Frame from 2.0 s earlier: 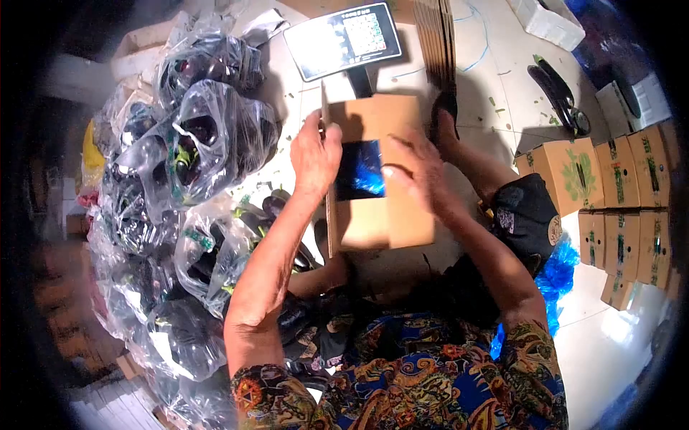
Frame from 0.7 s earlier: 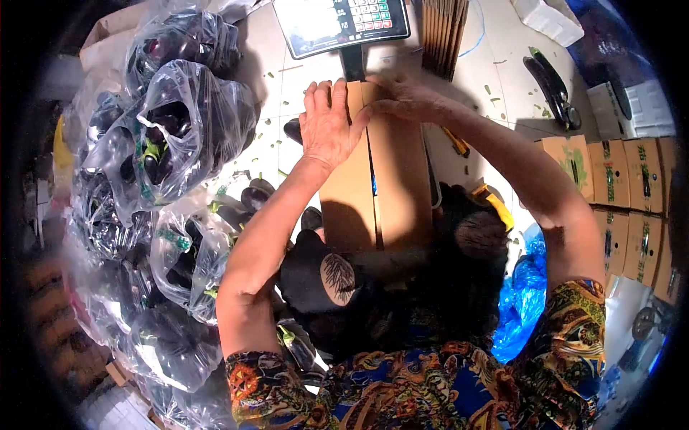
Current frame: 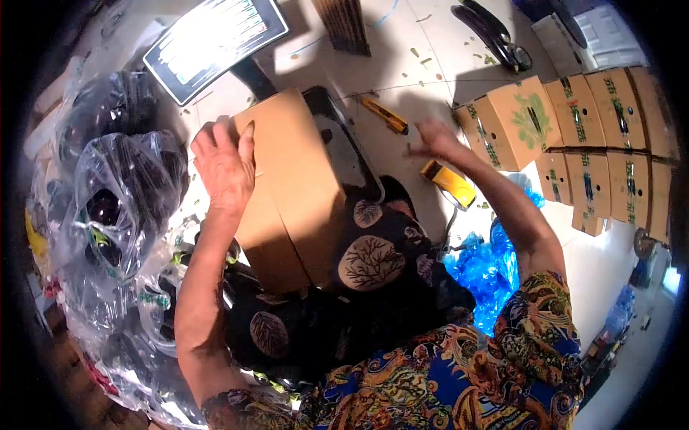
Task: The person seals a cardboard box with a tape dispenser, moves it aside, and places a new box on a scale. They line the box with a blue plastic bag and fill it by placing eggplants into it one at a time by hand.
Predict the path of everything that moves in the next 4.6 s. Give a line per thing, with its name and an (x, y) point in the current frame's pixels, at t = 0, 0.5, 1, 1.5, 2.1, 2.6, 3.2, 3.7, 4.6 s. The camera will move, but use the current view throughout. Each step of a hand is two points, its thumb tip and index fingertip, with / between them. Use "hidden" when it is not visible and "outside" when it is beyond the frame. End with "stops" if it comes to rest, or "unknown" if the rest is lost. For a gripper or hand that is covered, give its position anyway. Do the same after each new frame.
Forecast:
cardboard box with blue liner: (285, 193) (287, 192) (289, 207) (289, 207) (289, 207) (289, 207) (252, 195) (260, 203) (282, 194)
yellow tape dispenser: (448, 184) (436, 169) (293, 172) (269, 183) (233, 215) (245, 203) (239, 204) (248, 207) (365, 163)
left hand: (250, 132)/(226, 117) (249, 133)/(221, 114) (200, 188)/(245, 174) (214, 193)/(231, 196) (184, 219)/(193, 231) (250, 190)/(256, 195) (250, 146)/(226, 116) (251, 132)/(237, 115) (229, 183)/(251, 175)
right hand: (406, 156)/(412, 121) (434, 187)/(440, 152) (313, 218)/(298, 141) (299, 222)/(273, 155) (276, 218)/(240, 183) (286, 205)/(245, 171) (274, 204)/(255, 168) (294, 202)/(261, 168) (382, 175)/(370, 142)

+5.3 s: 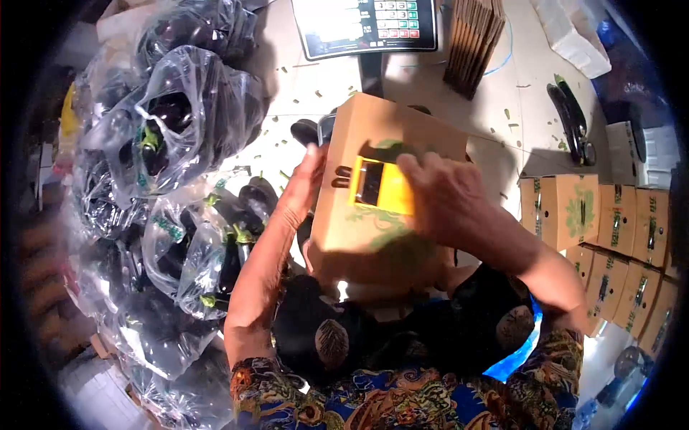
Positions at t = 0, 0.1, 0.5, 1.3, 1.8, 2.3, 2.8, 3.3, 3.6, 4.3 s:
cardboard box with blue liner: (385, 199) (373, 199) (370, 196) (381, 190) (383, 190) (345, 182) (336, 175) (338, 175) (354, 175) (414, 206)
yellow tape dispenser: (382, 185) (349, 182) (358, 186) (456, 213) (383, 173) (348, 174) (441, 203) (422, 195) (413, 186) (502, 176)
left hand: (312, 144)/(335, 145) (320, 137)/(339, 138) (328, 141)/(325, 139) (321, 150)/(342, 159) (327, 129)/(335, 127) (303, 126)/(302, 133) (295, 125)/(287, 139) (299, 123)/(296, 139) (319, 125)/(316, 123) (409, 199)/(406, 159)
right hand: (413, 207)/(413, 174) (382, 207)/(377, 171) (391, 207)/(390, 176) (462, 225)/(468, 194) (423, 193)/(424, 161) (391, 206)/(388, 162) (453, 225)/(460, 193) (439, 204)/(441, 194) (427, 200)/(428, 196) (512, 166)/(500, 149)

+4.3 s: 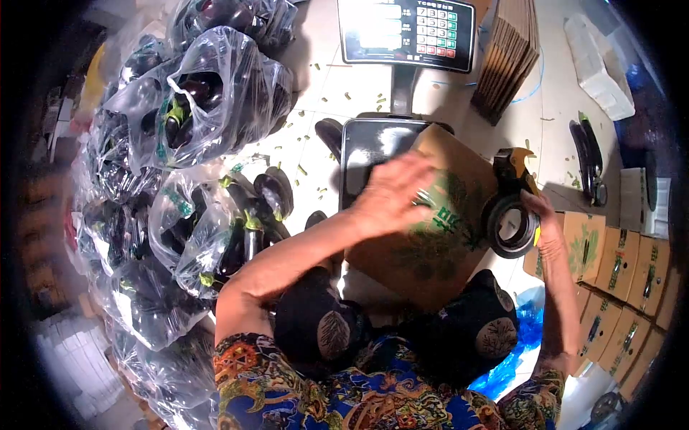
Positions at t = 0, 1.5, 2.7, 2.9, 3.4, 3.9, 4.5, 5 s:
cardboard box with blue liner: (425, 220) (377, 216) (407, 207) (409, 204) (401, 203) stops
yellow tape dispenser: (514, 204) (464, 192) (516, 226) (521, 216) (460, 207) (417, 209) (419, 200) (434, 208)
dark purple eggplant: (329, 137) (279, 140) (282, 151) stops
left hand: (422, 213)/(425, 174) (294, 154)/(272, 144) (342, 112)/(347, 117) (375, 119)/(381, 116) (399, 171)/(420, 189) (284, 160)/(289, 166) (296, 162)/(295, 176) (340, 179)/(339, 184)
right hand: (524, 196)/(515, 179) (464, 184)/(467, 167) (526, 229)/(522, 200) (512, 239)/(530, 200) (452, 246)/(481, 201) (418, 250)/(448, 213) (418, 229)/(429, 192) (420, 227)/(437, 190)

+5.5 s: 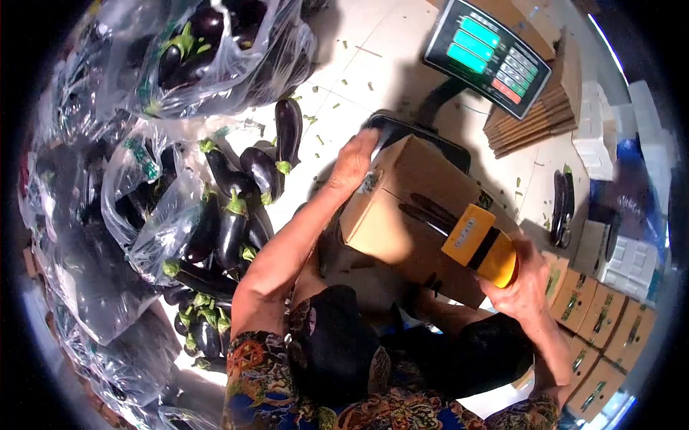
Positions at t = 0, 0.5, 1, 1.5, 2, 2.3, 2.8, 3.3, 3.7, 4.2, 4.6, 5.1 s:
cardboard box with blue liner: (418, 220) (450, 238) (489, 250) (497, 251) (493, 250) (484, 247) (481, 247) (504, 260) (486, 256) (554, 285) (570, 299) (573, 300)
yellow tape dispenser: (480, 245) (459, 236) (489, 272) (473, 264) (465, 268) (476, 253) (462, 258) (482, 285) stops
left hand: (380, 155)/(382, 138) (439, 148)/(421, 123) (438, 144)/(419, 124) (443, 146)/(421, 126) (440, 145)/(418, 125) (427, 142)/(408, 123) (424, 137)/(411, 135) (439, 175)/(428, 166) (456, 186)/(439, 177) (562, 230)/(543, 234) (565, 259)/(544, 258) (560, 272)/(544, 260)
right hand: (483, 270)/(506, 241) (505, 283)/(528, 260) (521, 299)/(536, 280) (503, 288)/(521, 273) (489, 288)/(499, 279) (478, 256)/(483, 247) (460, 265)/(465, 256) (506, 241)/(486, 222) (471, 245)/(453, 234) (539, 308)/(537, 299) (576, 338)/(567, 330) (578, 330)/(573, 317)

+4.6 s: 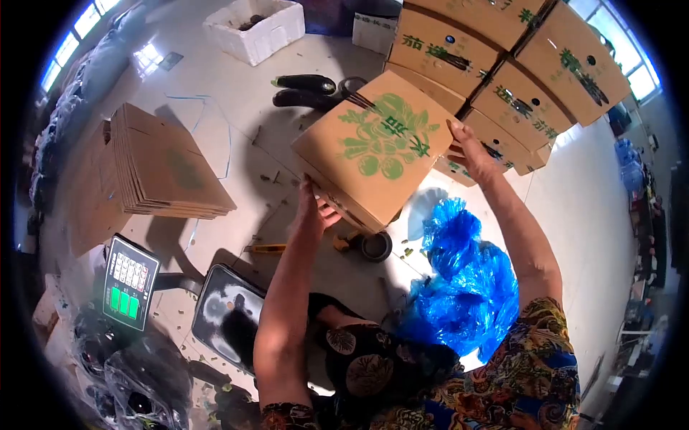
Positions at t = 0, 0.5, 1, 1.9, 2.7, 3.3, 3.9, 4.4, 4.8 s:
cardboard box with blue liner: (375, 150) (384, 138) (381, 135) stops
folding cardboard box with green print: (181, 163) (181, 163) (181, 163) (176, 166) (178, 259) (214, 330) (219, 312) (263, 334) (257, 331)
left hand: (303, 175)/(319, 186) (324, 178)/(326, 179) (324, 175)/(318, 174) (155, 198)/(146, 187) (90, 321)/(79, 311) (123, 385)/(120, 378) (151, 406)/(145, 402) outside (222, 409)/(218, 412)
right hand: (460, 120)/(450, 126) (454, 107)/(435, 110) (415, 186)/(391, 178) (355, 290)/(352, 297) (268, 272)/(257, 235) (222, 410)/(228, 397) (185, 389)/(193, 371) (163, 384)/(169, 372) (176, 393)/(174, 388)

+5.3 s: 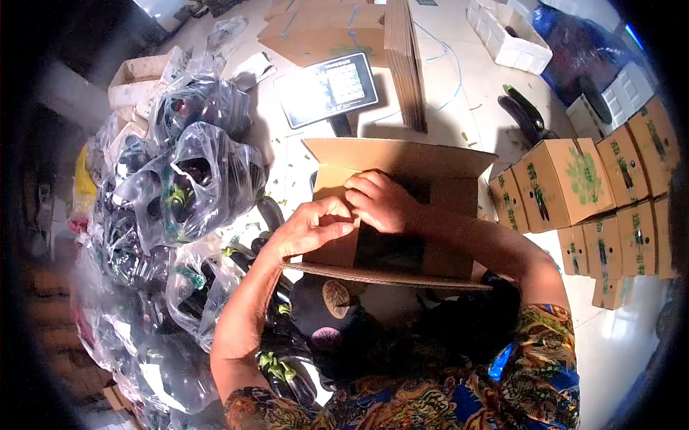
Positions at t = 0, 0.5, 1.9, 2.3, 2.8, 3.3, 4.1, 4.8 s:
yellow tape dispenser: (493, 239) (493, 239) (493, 239) (486, 233) (495, 238) (451, 188) (370, 196) (376, 199)
folding cardboard box with green print: (393, 213) (394, 209) (384, 223) (392, 226) (398, 225) (382, 224) (365, 227) (342, 235)
left hand: (349, 226)/(346, 224) (308, 183)/(293, 162) (316, 150)/(307, 140) (332, 149)/(331, 159) (338, 149)/(332, 159) (332, 149)/(327, 157) (301, 150)/(314, 155) (324, 192)/(340, 201)
right hand: (356, 215)/(350, 198) (362, 208)/(349, 194) (513, 263)/(516, 259) (498, 241)/(500, 230) (497, 244)/(504, 233) (457, 220)/(463, 159) (388, 229)/(389, 183) (393, 233)/(391, 183)

